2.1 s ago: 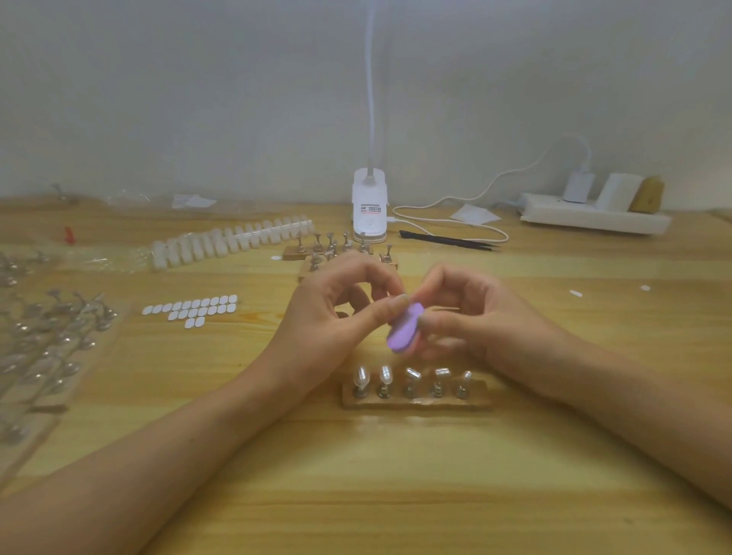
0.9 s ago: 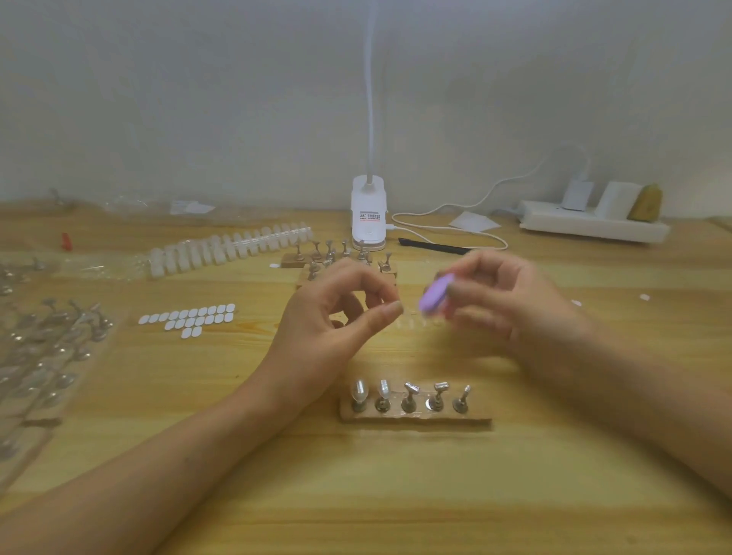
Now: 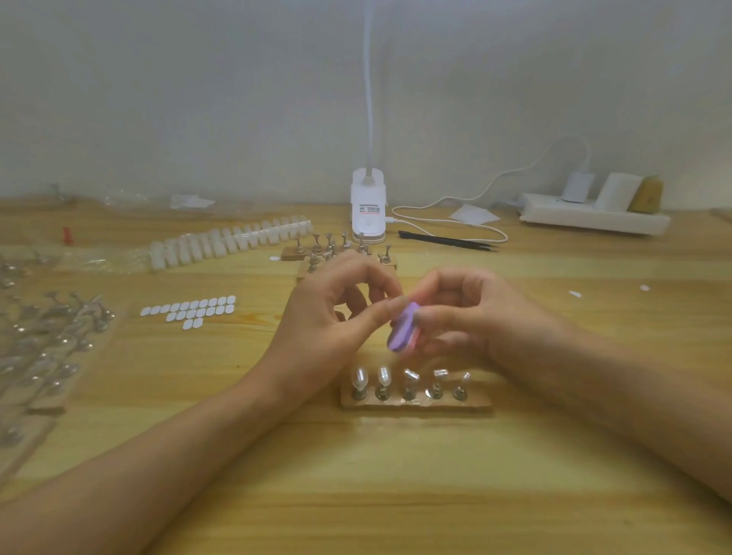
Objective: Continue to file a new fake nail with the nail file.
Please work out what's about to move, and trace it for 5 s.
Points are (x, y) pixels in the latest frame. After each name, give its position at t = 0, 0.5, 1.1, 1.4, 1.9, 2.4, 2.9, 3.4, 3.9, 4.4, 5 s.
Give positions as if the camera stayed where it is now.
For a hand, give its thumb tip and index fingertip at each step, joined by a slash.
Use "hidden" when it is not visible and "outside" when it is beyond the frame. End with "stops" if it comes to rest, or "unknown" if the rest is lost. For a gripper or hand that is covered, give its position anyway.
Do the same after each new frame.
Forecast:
purple oval nail buffer: (404, 327) (406, 337) (442, 264) (437, 290) (422, 305) (407, 324) (410, 327) (429, 282) (415, 298) (404, 314) (423, 281)
right hand: (411, 314)/(404, 306) (413, 315)/(407, 309) (445, 259)/(434, 267) (439, 270)/(427, 275) (431, 280)/(417, 284) (418, 299)/(408, 299) (419, 296)/(412, 298) (441, 268)/(432, 268) (431, 286)/(420, 280) (421, 299)/(416, 292) (436, 273)/(430, 268)

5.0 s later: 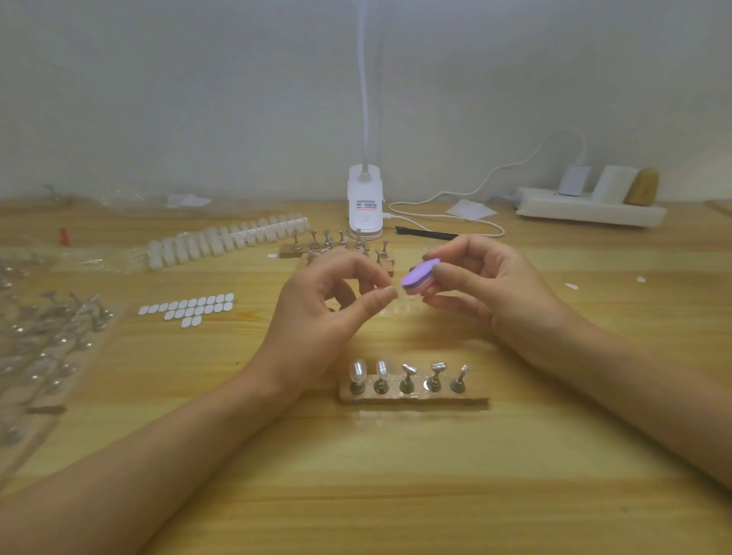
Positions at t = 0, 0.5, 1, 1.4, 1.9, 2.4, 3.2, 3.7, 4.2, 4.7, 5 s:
purple oval nail buffer: (420, 276) (414, 290) (418, 278) (434, 286) (412, 330) stops
clear fake nail: (396, 288) (395, 289) (401, 294) (402, 292) (408, 304) (426, 332) (404, 351) stops
left hand: (398, 291)/(395, 293) (397, 294)/(396, 295) (402, 298)/(396, 300) (402, 295)/(397, 298) (414, 303)/(415, 307) (460, 393)/(423, 318) (423, 367)/(418, 298) (401, 367)/(411, 297) (413, 368)/(413, 280) (431, 374)/(415, 276) (431, 375)/(419, 275)
right hand: (433, 267)/(427, 262) (422, 283)/(416, 276) (429, 271)/(424, 266) (441, 279)/(443, 272) (407, 322)/(407, 298) (418, 349)/(421, 324) (405, 363)/(402, 342) (394, 373)/(406, 357) (393, 374)/(405, 358) (385, 338)/(393, 337) (381, 345)/(396, 335)

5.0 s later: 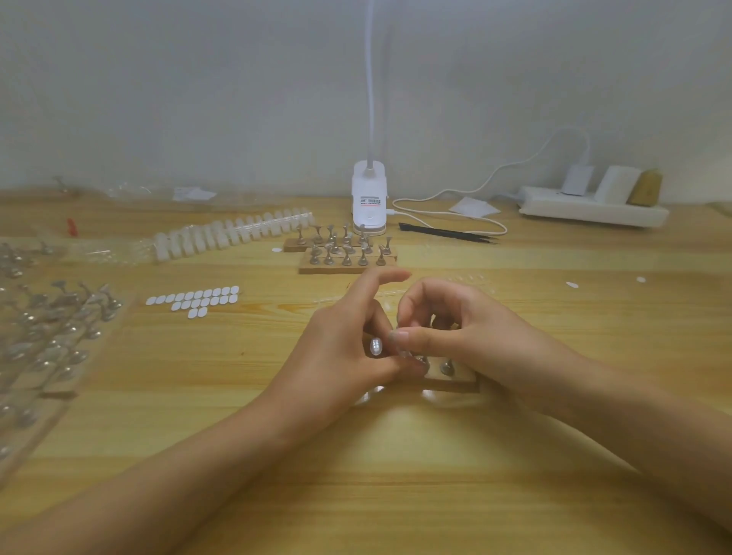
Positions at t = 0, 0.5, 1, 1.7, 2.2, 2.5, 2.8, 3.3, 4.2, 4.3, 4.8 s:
purple oval nail buffer: (414, 325) (414, 325) (414, 325) (414, 325) (414, 325) (415, 314) (408, 303) (408, 296) (417, 284) (412, 294) (413, 289)
clear fake nail: hidden hidden (393, 290) (403, 262) (391, 270) (397, 286) (398, 285) (403, 280) stops
left hand: (431, 368)/(421, 271) (372, 261)/(380, 258) (400, 288)/(407, 267) (407, 263)/(398, 268) (395, 274)/(383, 275) (399, 287)/(391, 291) (401, 288)/(395, 292) (399, 282)/(397, 288) stops
right hand: (383, 339)/(398, 329) (438, 306)/(424, 257) (426, 302)/(413, 252) (428, 291)/(411, 251) (433, 290)/(424, 261) (420, 324)/(416, 307) (412, 312)/(412, 297) (410, 299)/(398, 287) (423, 283)/(418, 272) (418, 293)/(412, 280) (422, 290)/(417, 275)

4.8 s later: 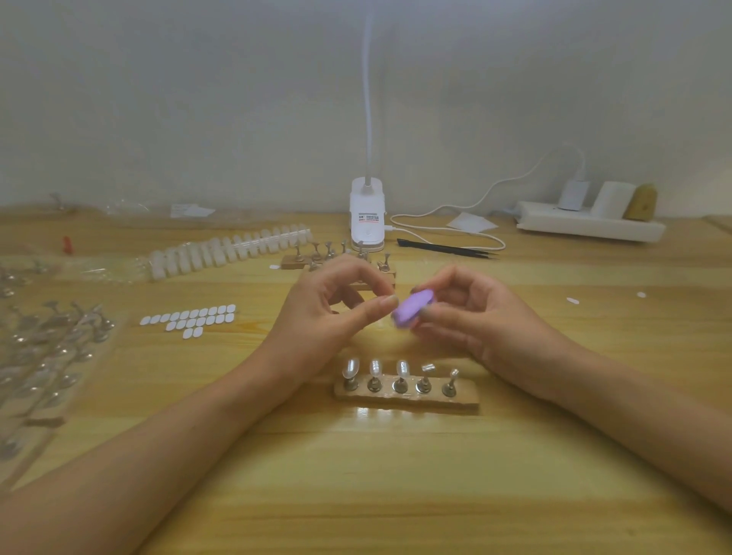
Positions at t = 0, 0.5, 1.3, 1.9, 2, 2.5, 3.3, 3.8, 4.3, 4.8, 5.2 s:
purple oval nail buffer: (413, 308) (420, 297) (402, 316) (421, 296) (399, 325) (399, 321) (418, 302) (427, 288) (426, 289) (426, 288) (410, 308)
right hand: (422, 309)/(417, 293) (427, 299)/(421, 286) (412, 312)/(405, 298) (427, 298)/(418, 285) (409, 323)/(403, 307) (410, 313)/(412, 304) (423, 294)/(422, 290) (431, 286)/(430, 282) (431, 288)/(429, 281) (430, 288)/(433, 281) (417, 307)/(421, 295)

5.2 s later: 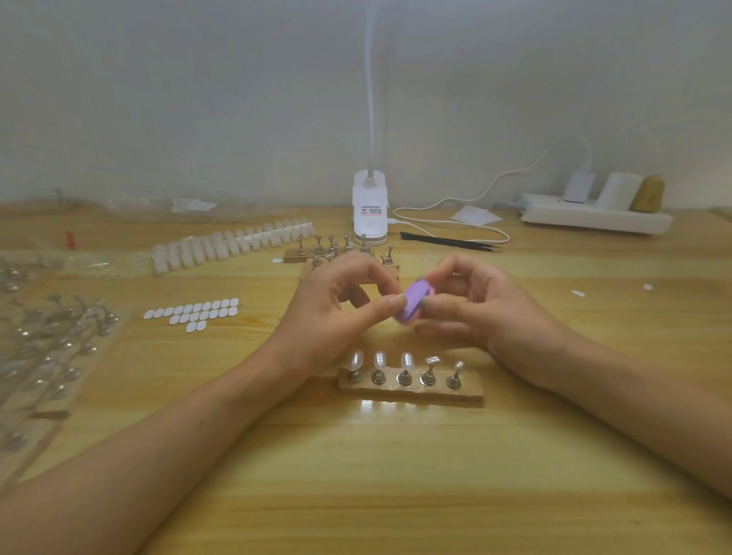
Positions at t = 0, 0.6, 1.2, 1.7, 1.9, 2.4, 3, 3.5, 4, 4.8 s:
purple oval nail buffer: (414, 300) (408, 313) (430, 277) (422, 288) (424, 279) (427, 279) (418, 296) (410, 319) (411, 320) (420, 288)
right hand: (421, 299)/(425, 287) (418, 305)/(425, 292) (432, 283)/(439, 277) (427, 288)/(430, 280) (429, 285)/(432, 276) (432, 283)/(434, 275) (428, 287)/(427, 283) (414, 305)/(418, 297) (418, 301)/(420, 296) (427, 285)/(431, 277)

